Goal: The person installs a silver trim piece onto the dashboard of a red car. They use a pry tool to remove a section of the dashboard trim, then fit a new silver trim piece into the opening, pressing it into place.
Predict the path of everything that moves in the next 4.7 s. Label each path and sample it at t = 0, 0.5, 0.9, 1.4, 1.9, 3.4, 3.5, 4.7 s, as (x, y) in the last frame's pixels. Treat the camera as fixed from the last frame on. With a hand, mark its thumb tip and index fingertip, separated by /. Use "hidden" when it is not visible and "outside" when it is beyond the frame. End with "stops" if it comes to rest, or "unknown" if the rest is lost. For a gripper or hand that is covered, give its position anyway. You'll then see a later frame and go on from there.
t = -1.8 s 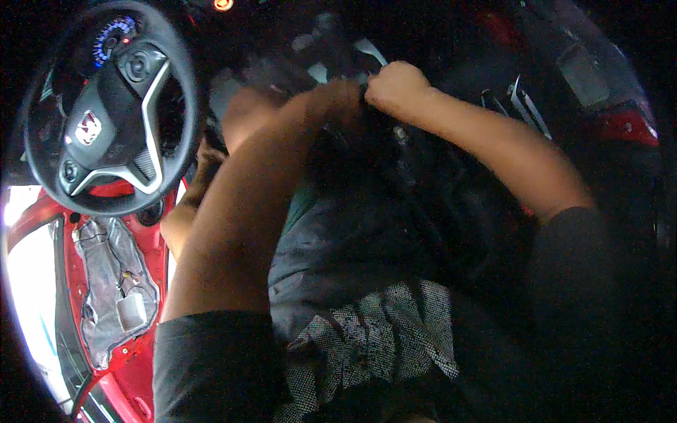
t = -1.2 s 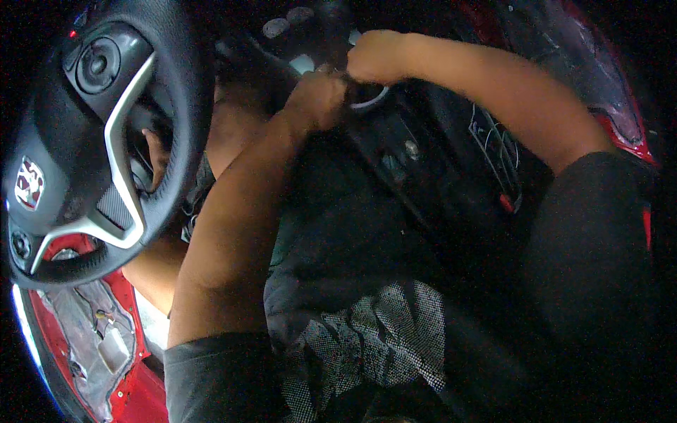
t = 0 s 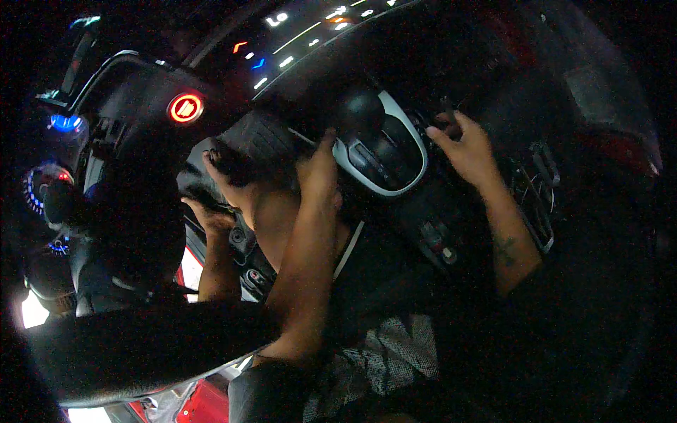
small black pry tool: (450, 114) (431, 162) (428, 160) (430, 161) (439, 149) (435, 145) stops
left hand: (331, 134)/(324, 145) (329, 154)/(315, 154) (322, 149)/(309, 144) (293, 143)/(290, 138) (300, 135)/(290, 142) (331, 134)/(309, 139) (331, 134)/(310, 138) (333, 142)/(310, 141)
right hand: (431, 133)/(438, 123) (415, 170)/(420, 149) (417, 168)/(416, 141) (419, 172)/(419, 148) (425, 163)/(430, 144) (422, 160)/(422, 140) stops

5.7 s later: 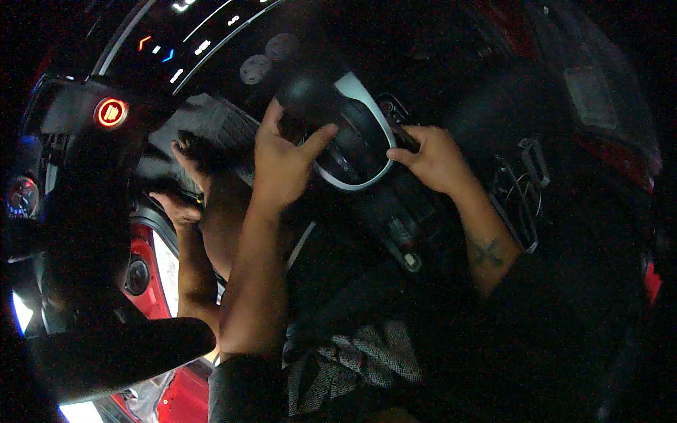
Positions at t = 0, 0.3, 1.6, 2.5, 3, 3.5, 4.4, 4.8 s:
small black pry tool: (404, 137) (416, 124) hidden (378, 75) (373, 77) (400, 70) (475, 84) (512, 154)
left hand: (333, 129)/(311, 95) (331, 146)/(293, 114) (373, 133)/(314, 79) (375, 132)/(318, 79) (373, 135)/(316, 86) (374, 138)/(316, 88) (367, 141)/(323, 96) (363, 142)/(321, 79)
right hand: (389, 155)/(389, 137) (403, 126)/(405, 100) (394, 91)/(392, 85) (368, 95)/(369, 66) (365, 99)/(377, 72) (387, 98)/(394, 72) (476, 94)/(478, 89) (509, 154)/(515, 139)

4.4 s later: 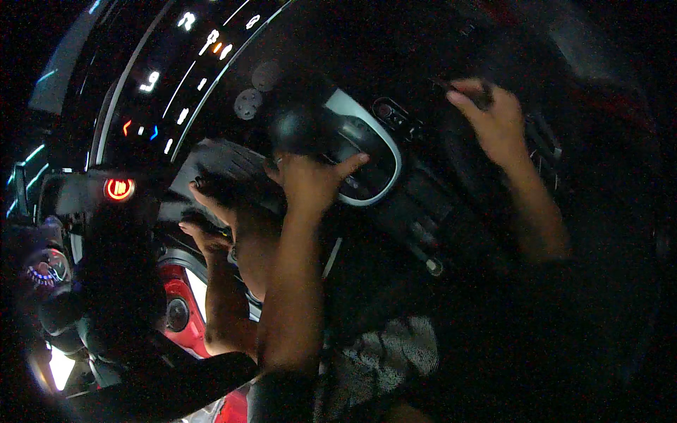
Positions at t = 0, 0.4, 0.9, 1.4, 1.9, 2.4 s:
small black pry tool: (451, 87) (496, 151) (488, 161) (487, 153) (494, 145) (496, 141)
left hand: (362, 162)/(316, 126) (355, 166)/(307, 115) (360, 168)/(313, 108) (365, 167)/(321, 110) (356, 169)/(319, 113) (352, 157)/(315, 105)
right hand: (452, 98)/(455, 91) (493, 152)/(496, 135) (487, 173)/(491, 161) (486, 166)/(494, 157) (491, 156)/(496, 144) (488, 144)/(494, 137)

